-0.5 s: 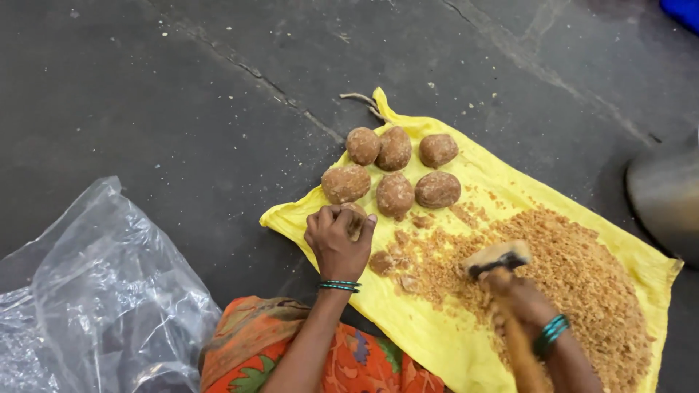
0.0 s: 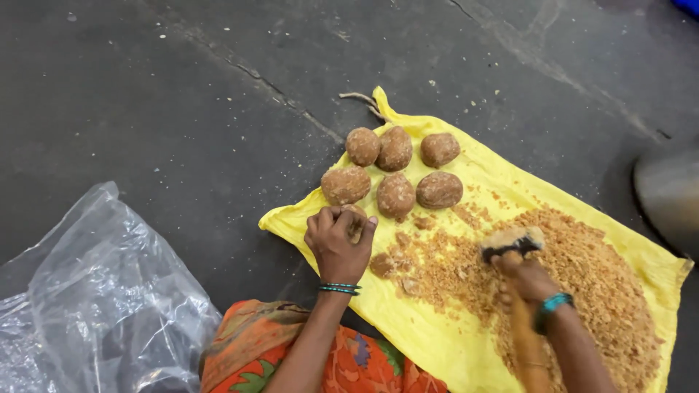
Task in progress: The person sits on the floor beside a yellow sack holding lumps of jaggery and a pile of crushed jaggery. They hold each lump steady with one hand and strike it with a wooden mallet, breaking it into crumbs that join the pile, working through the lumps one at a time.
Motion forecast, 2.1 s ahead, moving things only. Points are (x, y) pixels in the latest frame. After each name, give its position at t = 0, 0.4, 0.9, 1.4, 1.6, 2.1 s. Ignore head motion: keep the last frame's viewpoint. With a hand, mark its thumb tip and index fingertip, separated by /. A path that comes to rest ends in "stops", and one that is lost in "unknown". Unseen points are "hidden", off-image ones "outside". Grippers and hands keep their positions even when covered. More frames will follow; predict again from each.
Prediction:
wooden mallet: (521, 289) (530, 282) (530, 339) (530, 357) (524, 354) (577, 374)
left hand: (375, 220)/(361, 223) (372, 221)/(359, 225) (423, 269)/(424, 238) (428, 262)/(436, 249) (472, 296)/(486, 282) (468, 302)/(456, 291)
right hand: (497, 261)/(500, 273) (516, 252)/(510, 267) (515, 333)/(522, 334) (517, 337)/(515, 346) (512, 329)/(512, 333) (559, 343)/(556, 346)

